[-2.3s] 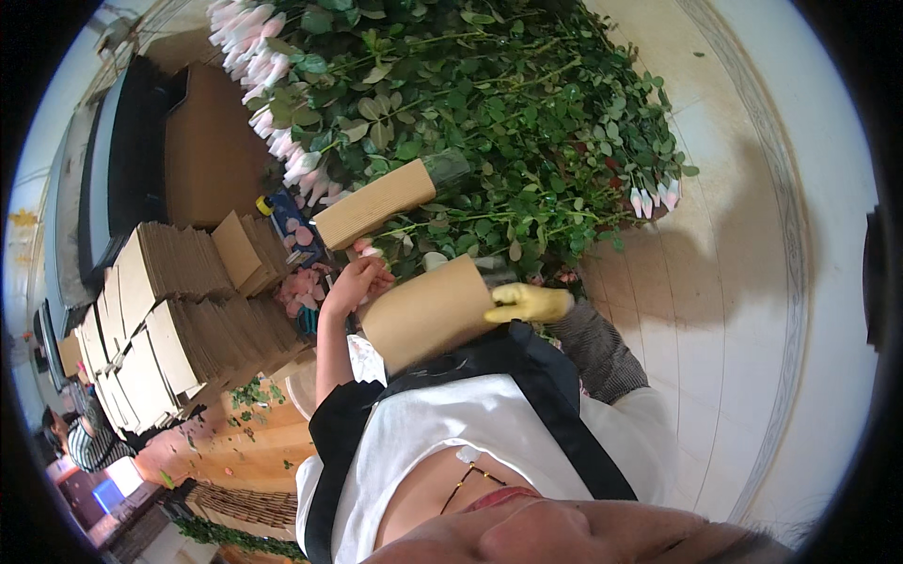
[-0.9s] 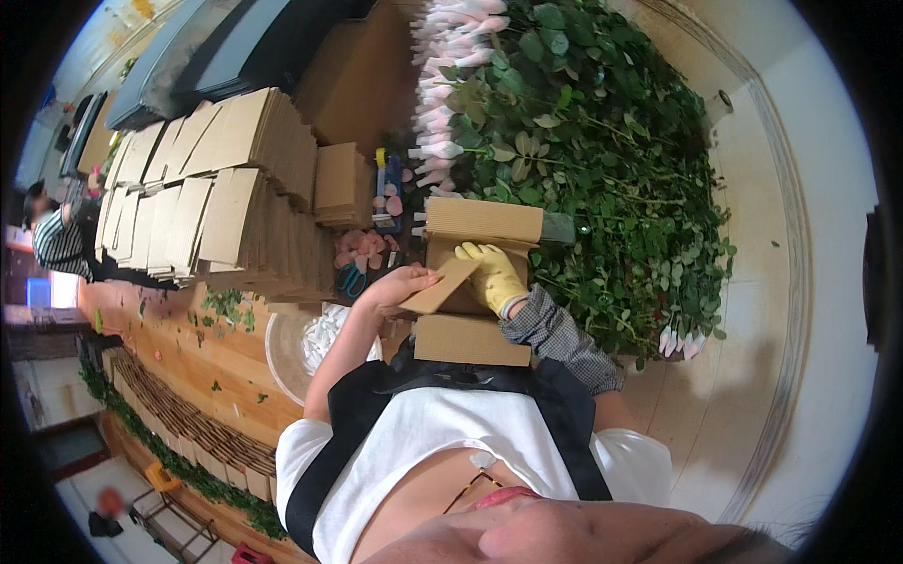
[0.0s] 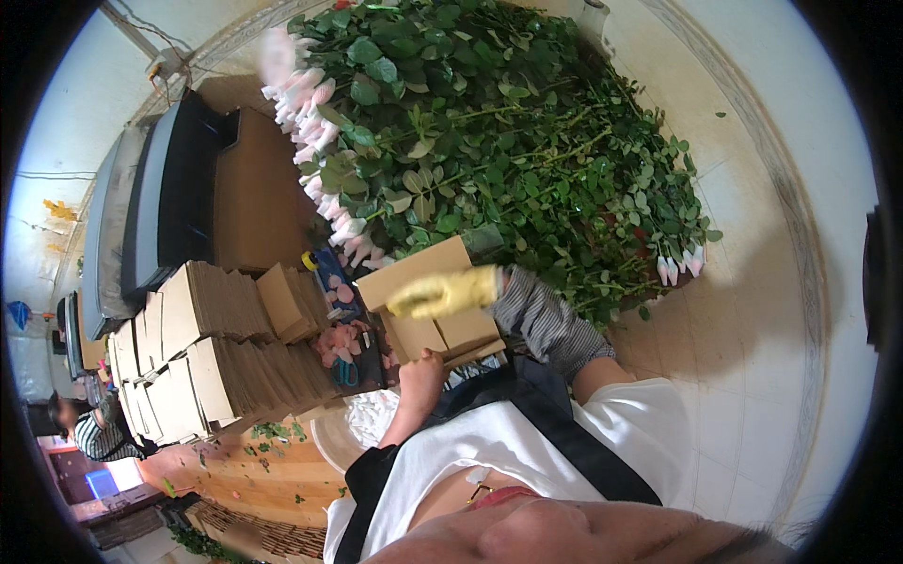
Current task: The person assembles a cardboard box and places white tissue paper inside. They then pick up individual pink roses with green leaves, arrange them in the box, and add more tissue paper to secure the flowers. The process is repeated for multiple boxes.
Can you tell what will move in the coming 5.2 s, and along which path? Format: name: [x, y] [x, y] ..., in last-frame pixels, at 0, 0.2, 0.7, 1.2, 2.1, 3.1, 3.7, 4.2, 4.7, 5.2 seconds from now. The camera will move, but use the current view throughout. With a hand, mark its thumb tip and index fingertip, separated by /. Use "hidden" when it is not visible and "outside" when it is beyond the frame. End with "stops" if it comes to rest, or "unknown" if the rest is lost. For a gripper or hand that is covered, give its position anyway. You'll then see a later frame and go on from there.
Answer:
leafy rose stem: hidden [443, 110] [520, 181] [655, 428] hidden hidden hidden hidden hidden hidden
pink rose with leafy stem: hidden hidden hidden hidden [412, 200] [489, 334] [483, 330] [479, 340] stops
pink rose with leafy stem: hidden hidden hidden hidden hidden [503, 210] [472, 177] [496, 304] [503, 318] [484, 323]
white mesh bud sleeve: hidden hidden hidden hidden [326, 277] [430, 350] [433, 347] [436, 348] hidden hidden
white mesh bud sleeve: hidden hidden hidden hidden hidden hidden [382, 200] [419, 314] [438, 343] hidden
left hand: [441, 369]/[429, 367] [446, 368]/[444, 354] [451, 367]/[440, 357] [451, 370]/[442, 358] [451, 370]/[436, 359] [435, 354]/[428, 342] [440, 349]/[435, 336] [444, 355]/[440, 332] [437, 357]/[442, 335] [427, 355]/[428, 340]
right hand: [416, 319]/[390, 307] [432, 128]/[421, 112] [608, 142]/[610, 132] [670, 379]/[670, 376] [446, 186]/[442, 179] [527, 216]/[525, 198] [567, 163]/[557, 149] [580, 304]/[580, 301] [563, 318]/[562, 310] [516, 206]/[514, 203]

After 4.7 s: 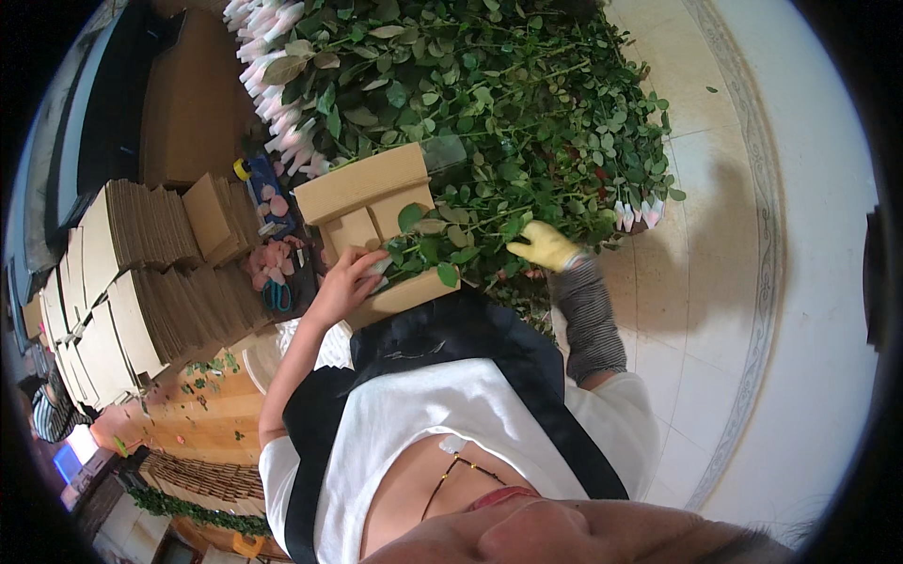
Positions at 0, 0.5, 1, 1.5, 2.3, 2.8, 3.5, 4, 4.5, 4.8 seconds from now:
pink rose with leafy stem: [451, 240] [434, 244] [435, 246] [435, 246] [425, 250] stops
pink rose with leafy stem: hidden hidden [460, 108] [432, 80] [431, 186] [438, 220] [421, 231] stops
pink rose with leafy stem: hidden hidden hidden hidden hidden hidden hidden hidden [410, 64] [428, 32]
white mesh bud sleeve: hidden hidden hidden hidden [333, 231] [361, 234] [355, 247] [357, 242] stops
right hand: [513, 246]/[511, 238] [475, 122]/[474, 119] [508, 119]/[502, 102] [497, 47]/[493, 34] [567, 148]/[561, 139] [522, 214]/[513, 200] [464, 76]/[457, 73] [486, 136]/[471, 127] [463, 58]/[465, 41] [531, 34]/[521, 16]

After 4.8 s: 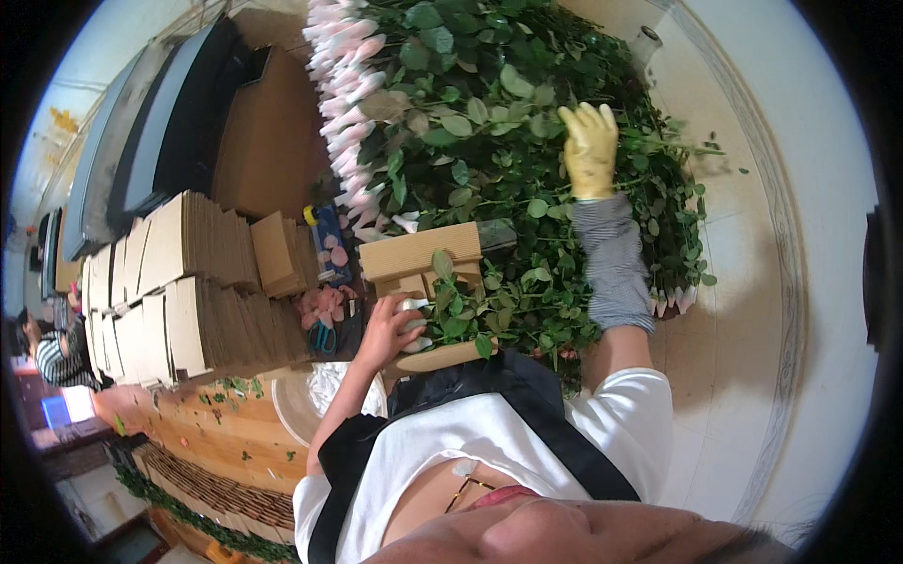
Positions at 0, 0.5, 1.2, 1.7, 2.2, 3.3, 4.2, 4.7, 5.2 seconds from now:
pink rose with leafy stem: [473, 336] [473, 336] [473, 336] [473, 336] [473, 336] [473, 336] [458, 335] [459, 336] [445, 337]
pink rose with leafy stem: [470, 320] [470, 320] [470, 320] [470, 320] [470, 320] [470, 320] [470, 320] [470, 320] [445, 317]
pink rose with leafy stem: [468, 299] [449, 303] stops
pink rose with leafy stem: [487, 120] [484, 284] [465, 288] [458, 287] hidden hidden [435, 283] [435, 283] hidden
pink rose with leafy stem: hidden hidden [493, 188] [418, 167] [470, 299] [466, 288] [445, 274] stops
white mesh bud sleeve: [418, 344] [418, 344] [418, 344] [418, 344] [418, 344] [418, 344] [412, 343] [364, 336] hidden
white mesh bud sleeve: [346, 121] [402, 282] [404, 290] [402, 292] hidden hidden [400, 290] stops
white mesh bud sleeve: hidden hidden hidden [320, 202] [386, 296] [400, 293] [405, 279] stops
left hand: [419, 330]/[417, 315] [420, 330]/[409, 299] [417, 327]/[406, 298] [416, 330]/[402, 300] [395, 312]/[393, 286] [404, 299]/[400, 283] [400, 340]/[387, 342] [342, 337]/[348, 341] [392, 320]/[392, 324]
right hand: [576, 126]/[567, 109] [565, 294]/[564, 285] [558, 230]/[559, 208] [504, 146]/[489, 138] [552, 292]/[543, 284] [518, 282]/[514, 271] [436, 341]/[441, 330] [446, 333]/[449, 330] [439, 316]/[443, 315]

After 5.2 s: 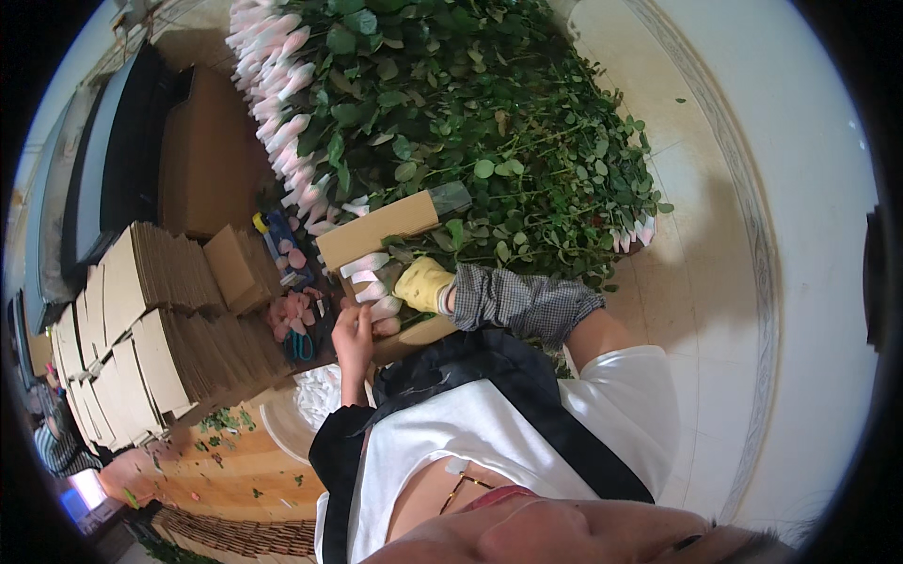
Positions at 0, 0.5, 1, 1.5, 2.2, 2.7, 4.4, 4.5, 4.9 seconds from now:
pink rose with leafy stem: [405, 251] [405, 251] [399, 251] [399, 247] [398, 250] [382, 257] stops
white mesh bud sleeve: [372, 292] [377, 287] [342, 333] hidden hidden hidden hidden hidden hidden
white mesh bud sleeve: [364, 276] [363, 276] [362, 276] [361, 276] [337, 360] hidden hidden hidden hidden
white mesh bud sleeve: [365, 264] [365, 264] [365, 264] [376, 262] [336, 361] hidden hidden hidden hidden
left hand: [363, 310]/[364, 314] [368, 291]/[360, 294] [335, 308]/[334, 311] [345, 283]/[345, 287] [334, 363]/[325, 367] [356, 316]/[361, 315] [377, 290]/[355, 280] [381, 287]/[358, 277] [381, 286]/[370, 280]
right hand: [409, 296]/[413, 294] [397, 284]/[400, 278] [399, 269]/[405, 268] [388, 252]/[387, 246] [400, 263]/[406, 257] [391, 303]/[408, 296] [398, 291]/[397, 275] [398, 290]/[396, 275] [385, 276]/[376, 261]

